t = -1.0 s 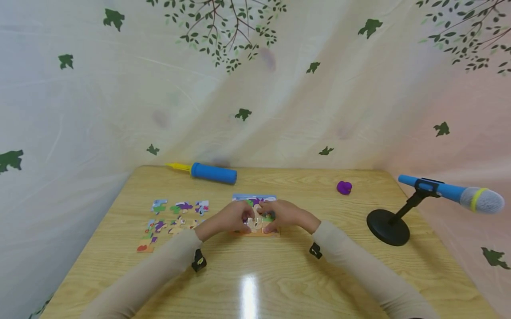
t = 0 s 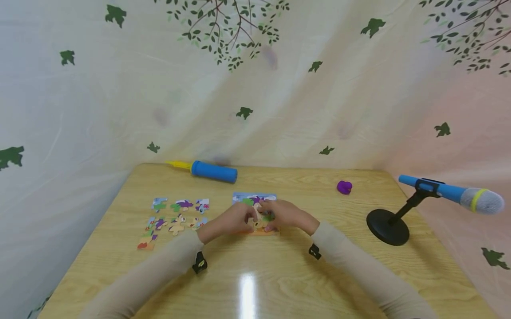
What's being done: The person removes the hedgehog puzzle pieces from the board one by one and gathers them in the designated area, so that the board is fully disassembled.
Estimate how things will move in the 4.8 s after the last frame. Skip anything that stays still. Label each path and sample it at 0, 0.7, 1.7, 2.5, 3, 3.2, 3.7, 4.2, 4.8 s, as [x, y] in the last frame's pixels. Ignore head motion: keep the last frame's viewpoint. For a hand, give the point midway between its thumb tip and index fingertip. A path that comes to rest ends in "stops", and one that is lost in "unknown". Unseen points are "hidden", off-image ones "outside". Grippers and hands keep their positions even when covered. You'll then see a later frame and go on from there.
tan hedgehog-belly puzzle piece: [255, 224] [254, 223] [233, 219] [187, 224] [170, 232] [170, 237] [171, 243] stops
left hand: [255, 226] [254, 224] [232, 220] [186, 224] [169, 233] [168, 238] [169, 246] stops

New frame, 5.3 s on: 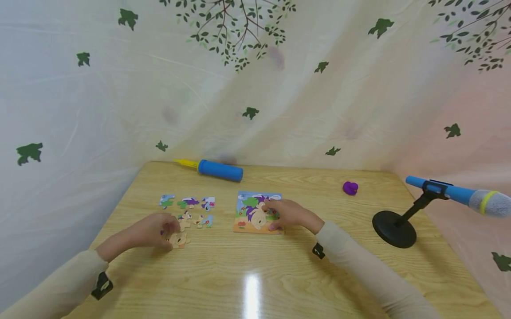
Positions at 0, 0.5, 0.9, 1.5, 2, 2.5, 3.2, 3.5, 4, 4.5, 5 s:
orange and green corner puzzle piece: [275, 225] [275, 225] [275, 225] [275, 225] [275, 224] [275, 221] [275, 220] [275, 220] [274, 219] [242, 205] [205, 200]
left hand: [177, 241] [194, 214] [224, 209] [260, 220] [273, 223] [275, 222] [274, 222] [275, 223] [271, 222] [243, 206] [205, 201]

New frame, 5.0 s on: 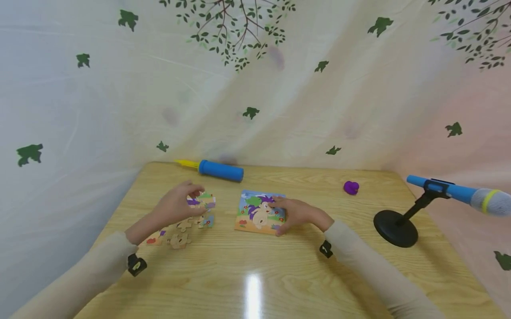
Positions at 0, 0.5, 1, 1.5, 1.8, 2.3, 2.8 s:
orange and green corner puzzle piece: [205, 200] [199, 216] [200, 234] [202, 240] stops
left hand: [206, 201] [197, 219] [200, 235] [202, 240] stops

